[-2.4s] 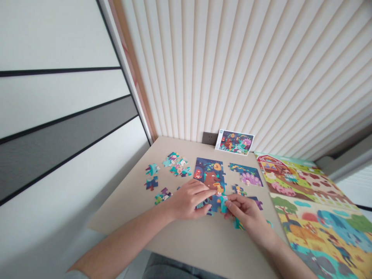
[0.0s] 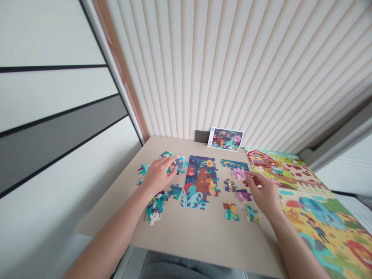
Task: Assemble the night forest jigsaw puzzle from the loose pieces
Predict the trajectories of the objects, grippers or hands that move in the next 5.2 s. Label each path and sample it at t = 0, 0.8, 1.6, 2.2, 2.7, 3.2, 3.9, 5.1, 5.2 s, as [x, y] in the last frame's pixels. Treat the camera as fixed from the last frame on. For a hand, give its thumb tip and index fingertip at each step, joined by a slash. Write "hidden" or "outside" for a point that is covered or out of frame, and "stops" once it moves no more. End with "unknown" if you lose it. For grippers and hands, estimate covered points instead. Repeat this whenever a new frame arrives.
turquoise and blue puzzle piece: [180, 163] [183, 165] [170, 159] [170, 159] hidden hidden hidden hidden hidden
navy and teal puzzle piece with orange detail: hidden hidden [167, 157] [158, 154] [191, 174] [204, 178] [201, 195] [205, 208] [206, 207]
left hand: [176, 166]/[179, 159] [172, 165]/[178, 158] [166, 162]/[170, 156] [154, 153]/[157, 147] [190, 174]/[192, 168] [196, 181]/[198, 174] [198, 187]/[202, 180] [202, 197]/[208, 191] [201, 197]/[208, 191]
right hand: [247, 175]/[245, 174] [251, 176]/[248, 176] [249, 177]/[247, 177] [248, 178]/[246, 178] [243, 180]/[240, 180] [236, 184]/[232, 183] [232, 187]/[228, 186] [214, 215]/[209, 203] [214, 214]/[210, 202]

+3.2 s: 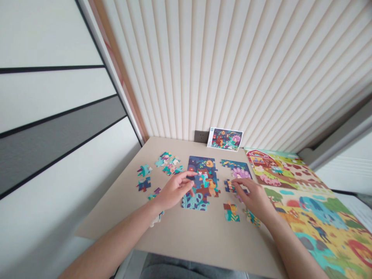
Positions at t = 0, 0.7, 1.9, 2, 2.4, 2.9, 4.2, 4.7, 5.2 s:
navy and teal puzzle piece with orange detail: [203, 179] [201, 196] [205, 209] [206, 208] [207, 196] [207, 197] [207, 193] [216, 191] [230, 172]
left hand: [196, 182]/[198, 175] [198, 188]/[202, 181] [202, 198]/[208, 192] [201, 198]/[208, 192] [201, 203]/[205, 187] [203, 208]/[204, 189] [202, 202]/[205, 186] [204, 198]/[205, 180] [200, 194]/[203, 192]
right hand: [236, 184]/[232, 183] [232, 187]/[228, 186] [214, 216]/[209, 204] [214, 215]/[210, 203] [216, 206]/[214, 196] [215, 205]/[213, 196] [222, 199]/[216, 194] [221, 194]/[218, 180] [232, 177]/[232, 168]

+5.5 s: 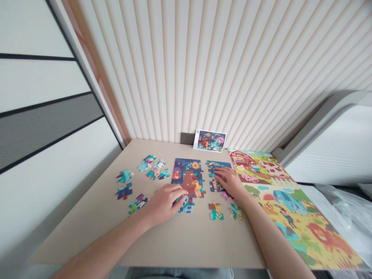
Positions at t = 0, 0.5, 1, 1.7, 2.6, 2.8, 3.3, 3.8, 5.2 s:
left hand: [185, 197]/[189, 196] [185, 198]/[189, 197] [184, 197]/[188, 198] [199, 168]/[206, 166] [209, 170]/[212, 165] [209, 171]/[212, 164] [211, 174]/[213, 169] [211, 173]/[212, 168] [178, 194]/[185, 184]
right hand: [216, 176]/[214, 173] [216, 176]/[214, 173] [218, 176]/[216, 174] [214, 176]/[212, 170] [216, 176]/[212, 173] [216, 176]/[211, 174] [229, 179]/[227, 173] [225, 175]/[224, 171] [229, 195]/[229, 189]

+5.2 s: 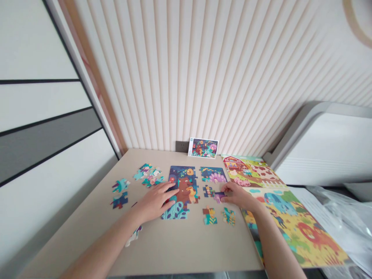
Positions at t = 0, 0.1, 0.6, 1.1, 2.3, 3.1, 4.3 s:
purple puzzle piece: [219, 197] [221, 195] [228, 172] [230, 185] [223, 187] [222, 196] [205, 227]
teal puzzle piece with coral pattern: hidden hidden hidden hidden hidden [157, 180] [149, 180]
left hand: [173, 200]/[180, 191] [173, 201]/[180, 192] [173, 200]/[180, 191] [173, 200]/[180, 191] [173, 201]/[180, 191] [173, 201]/[181, 192] [152, 182]/[148, 180]
right hand: [223, 200]/[223, 193] [222, 196]/[224, 192] [233, 175]/[231, 165] [232, 181]/[233, 181] [225, 185]/[225, 185] [225, 194]/[223, 188] [210, 199]/[205, 192]

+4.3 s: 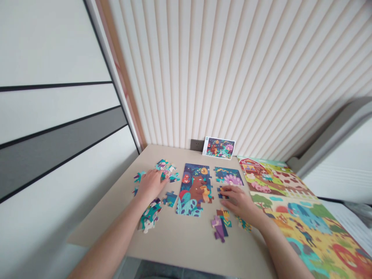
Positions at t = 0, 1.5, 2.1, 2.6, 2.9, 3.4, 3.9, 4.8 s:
dark blue puzzle piece with yellow markings: [222, 191] [217, 216] stops
teal puzzle piece with coral pattern: [164, 175] [213, 193] [220, 187] stops
left hand: [168, 177]/[164, 175] [199, 205]/[208, 196] [196, 201]/[201, 201] stops
right hand: [224, 200]/[219, 193] [218, 191]/[215, 185] [225, 187]/[223, 181] [223, 190]/[222, 186] [223, 191]/[221, 184] [227, 188]/[225, 182] [224, 194]/[224, 181] [224, 193]/[221, 190]

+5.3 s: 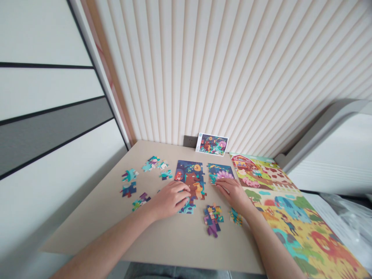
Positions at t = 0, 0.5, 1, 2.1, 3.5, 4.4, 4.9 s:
teal puzzle piece with coral pattern: [214, 181] [216, 181] [217, 182] [215, 192] [200, 191] [200, 200] [199, 193]
purple, teal and white puzzle piece: [153, 160] [153, 160] [153, 160] [154, 160] [193, 199] hidden hidden
left hand: [187, 199]/[192, 198] [184, 194]/[189, 185] [184, 195]/[188, 187] [157, 161]/[155, 156] [197, 210]/[201, 187] [196, 204]/[199, 193] [195, 203]/[195, 192]
right hand: [219, 186]/[214, 185] [220, 186]/[214, 184] [223, 185]/[218, 183] [220, 195]/[215, 187] [202, 195]/[200, 201] [205, 194]/[200, 188] [206, 194]/[202, 183]

